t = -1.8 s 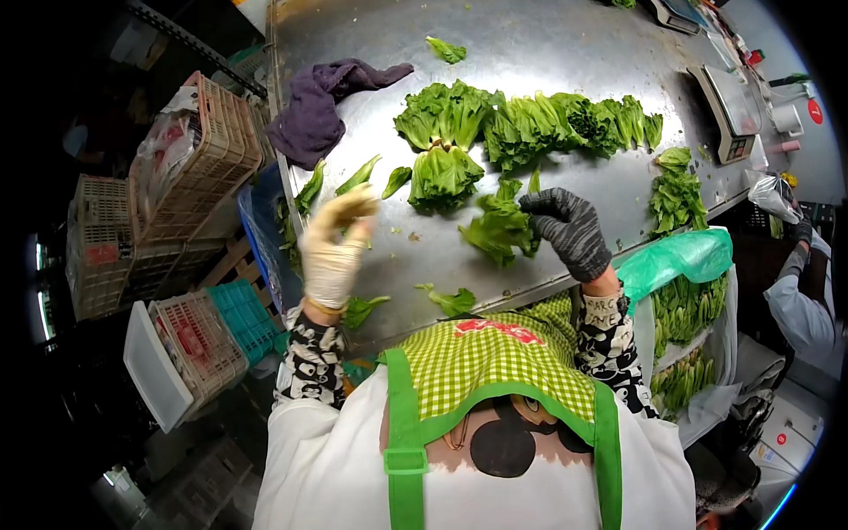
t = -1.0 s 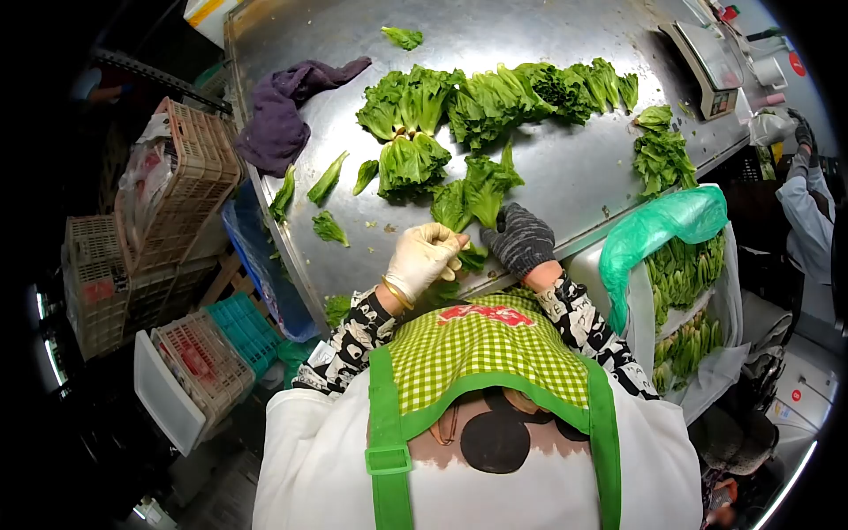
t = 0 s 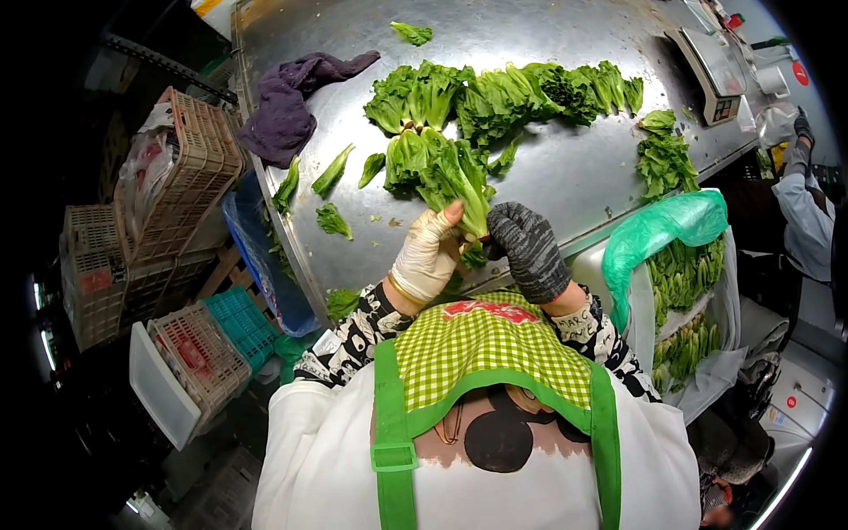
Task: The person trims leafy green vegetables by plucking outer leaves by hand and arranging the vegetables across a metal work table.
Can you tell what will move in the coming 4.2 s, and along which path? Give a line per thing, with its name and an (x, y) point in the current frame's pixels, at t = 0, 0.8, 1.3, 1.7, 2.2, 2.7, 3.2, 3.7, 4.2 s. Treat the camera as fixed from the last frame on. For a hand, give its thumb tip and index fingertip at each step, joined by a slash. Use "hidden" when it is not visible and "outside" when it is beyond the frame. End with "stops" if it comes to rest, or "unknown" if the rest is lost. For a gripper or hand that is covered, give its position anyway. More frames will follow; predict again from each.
small lettuce bunch: (452, 183) (444, 191) (435, 198) (469, 173) (469, 182) (395, 191) (344, 211) (426, 215) (439, 200)
left hand: (456, 203)/(470, 196) (464, 203)/(462, 199) (454, 196)/(461, 196) (449, 199)/(461, 206) (467, 208)/(466, 204) (427, 204)/(423, 189) (366, 224)/(375, 190) (440, 219)/(446, 224) (447, 212)/(450, 205)
right hand: (491, 222)/(484, 229) (494, 217)/(488, 207) (516, 216)/(528, 203) (500, 214)/(493, 216) (484, 229)/(481, 228) (548, 186)/(534, 188) (467, 218)/(452, 194) (462, 237)/(453, 216) (473, 236)/(467, 228)

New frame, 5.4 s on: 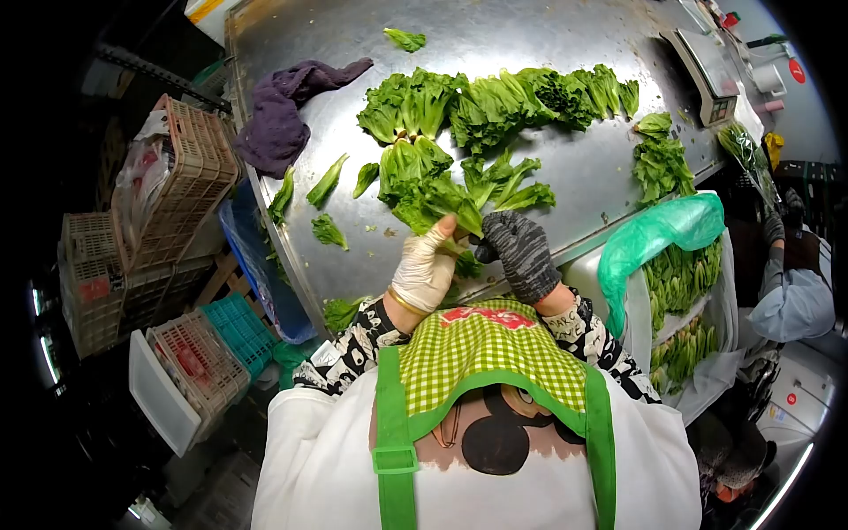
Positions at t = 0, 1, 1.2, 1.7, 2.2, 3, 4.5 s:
small lettuce bunch: (436, 204) (500, 157) (533, 128) (610, 88) stops
leafy lettuce bunch: (411, 162) (411, 162) (411, 162) (411, 162) (411, 162) (422, 165) (430, 192)
left hand: (447, 215)/(449, 208) (512, 172)/(518, 170) (530, 156)/(527, 138) (505, 180)/(515, 175) (495, 194)/(507, 193) (412, 167)/(385, 161) (456, 205)/(458, 191)
right hand: (488, 237)/(477, 226) (506, 208)/(534, 159) (562, 153)/(571, 122) (654, 90)/(654, 93) (630, 114)/(643, 107) (550, 131)/(546, 113) (477, 215)/(467, 216)

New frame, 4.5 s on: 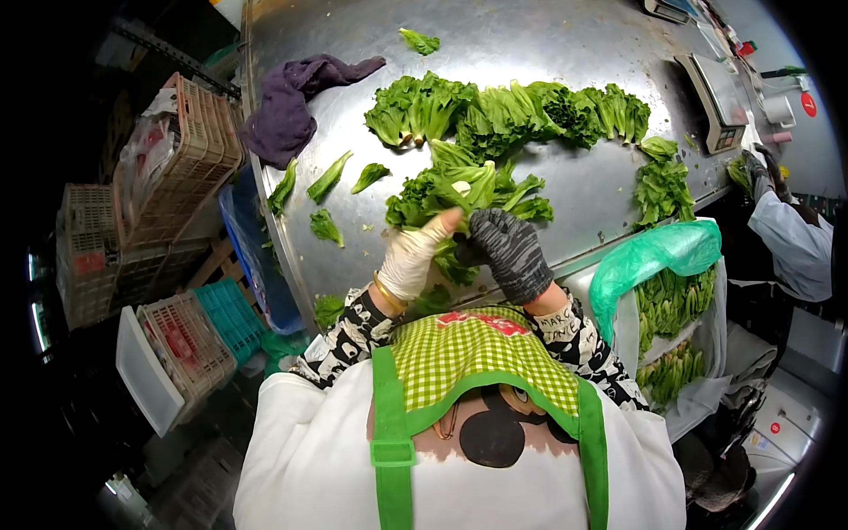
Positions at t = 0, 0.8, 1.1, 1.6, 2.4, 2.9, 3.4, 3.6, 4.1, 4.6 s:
leafy lettuce bunch: (429, 199) (418, 200) (447, 196) (432, 200) (375, 210) (429, 198) (404, 194) (426, 194) stops
left hand: (454, 214)/(457, 200) (436, 198)/(448, 200) (439, 205)/(462, 213) (428, 201)/(452, 198) (390, 214)/(402, 194) (436, 213)/(444, 196) (413, 203)/(416, 192) (431, 204)/(438, 193) (435, 204)/(444, 191) (441, 207)/(442, 201)
right hand: (474, 226)/(464, 225) (534, 211)/(522, 213) (483, 226)/(479, 213) (487, 222)/(471, 230) (495, 195)/(505, 179) (468, 232)/(468, 220) (478, 233)/(494, 196) (462, 228)/(466, 200) (459, 228)/(465, 214) (468, 215)/(474, 204)

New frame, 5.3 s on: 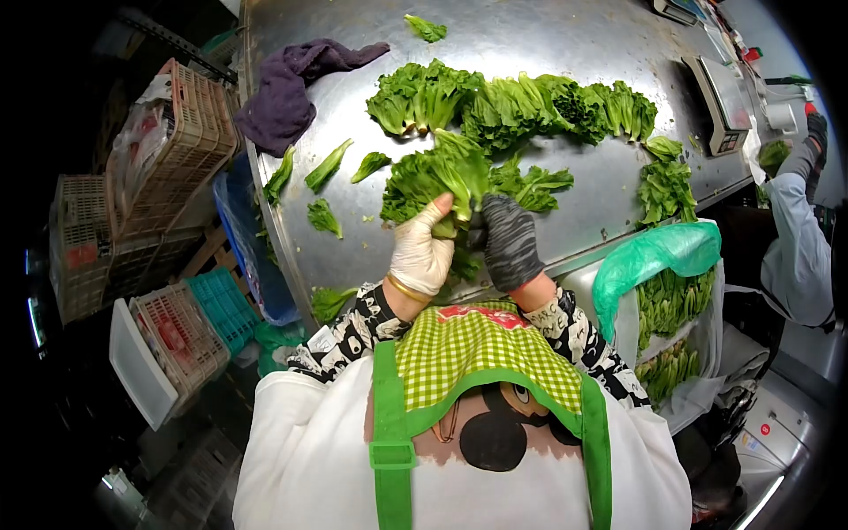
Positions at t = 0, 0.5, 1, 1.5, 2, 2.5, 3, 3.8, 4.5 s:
leafy lettuce bunch: (433, 183) (436, 181) (444, 187) (434, 190) (439, 186) (447, 193) (488, 165) (654, 110) (660, 113)
loose lettuce leaves: (529, 183) (529, 183) (529, 183) (529, 183) (529, 183) (529, 183) (529, 183) (529, 183) (467, 202)
left hand: (443, 196)/(440, 184) (438, 195)/(441, 182) (452, 205)/(453, 191) (438, 197)/(453, 183) (449, 206)/(452, 199) (453, 211)/(456, 208) (502, 199)/(496, 177) (474, 203)/(472, 184) (399, 220)/(413, 212)
right hand: (478, 208)/(471, 216) (465, 221)/(473, 209) (482, 224)/(476, 220) (475, 226)/(476, 224) (476, 214)/(479, 204) (478, 225)/(485, 204) (491, 220)/(490, 189) (656, 121)/(669, 109) (489, 216)/(485, 173)

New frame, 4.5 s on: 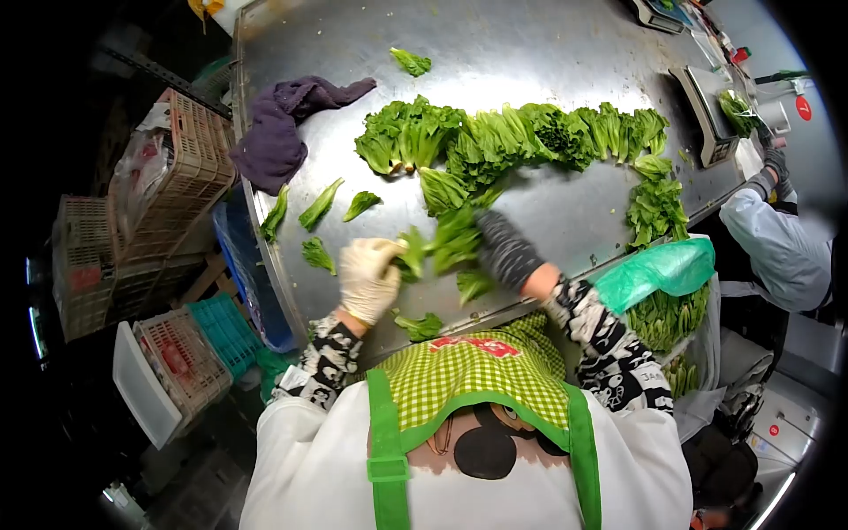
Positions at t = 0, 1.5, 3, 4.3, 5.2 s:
green lettuce bunch: (383, 139) (383, 139) (383, 139) (393, 163) (450, 200)
small lettuce head: (443, 189) (469, 224) (504, 213) hidden hidden
loose lettuce leaves: (453, 238) (354, 260) stops
left hand: (388, 259)/(401, 251) (469, 242)/(463, 253) (537, 233)/(520, 225) (402, 179)/(398, 174) (475, 213)/(465, 201)
right hand: (476, 251)/(471, 209) (499, 263)/(501, 250) (539, 245)/(532, 242) (489, 225)/(484, 213) (512, 249)/(515, 237)

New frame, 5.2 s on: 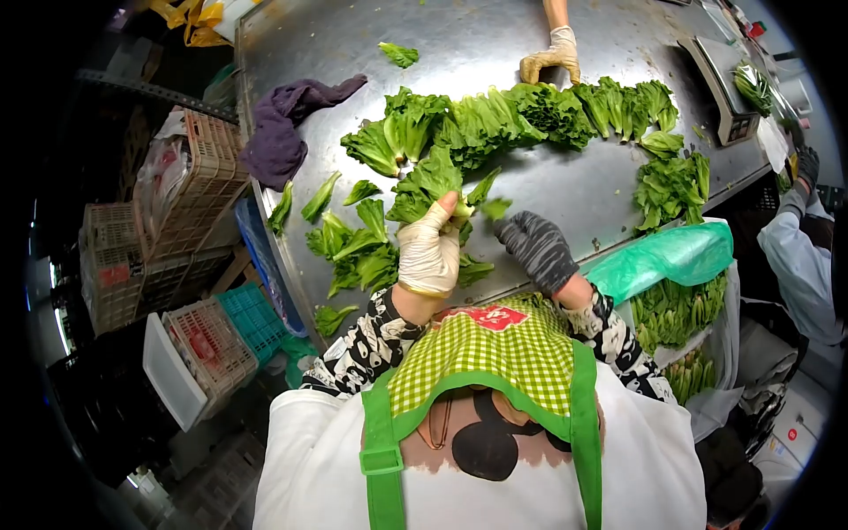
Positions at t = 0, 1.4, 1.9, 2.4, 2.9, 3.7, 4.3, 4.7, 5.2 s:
green lettuce bunch: (428, 188) (487, 159) (489, 155) (470, 151) (488, 161) (495, 162) (494, 162) (480, 144) (564, 114)
left hand: (446, 200)/(438, 188) (493, 167)/(498, 158) (498, 176)/(500, 169) (475, 161)/(486, 154) (500, 181)/(500, 176) (505, 180)/(502, 172) (503, 177)/(504, 170) (491, 155)/(491, 137) (576, 132)/(575, 121)
right hand: (497, 234)/(502, 221) (523, 193)/(514, 186) (527, 179)/(537, 169) (505, 259)/(506, 254) (526, 185)/(530, 172) (535, 187)/(540, 173) (524, 201)/(524, 184) (527, 212)/(537, 188) (569, 149)/(585, 115)

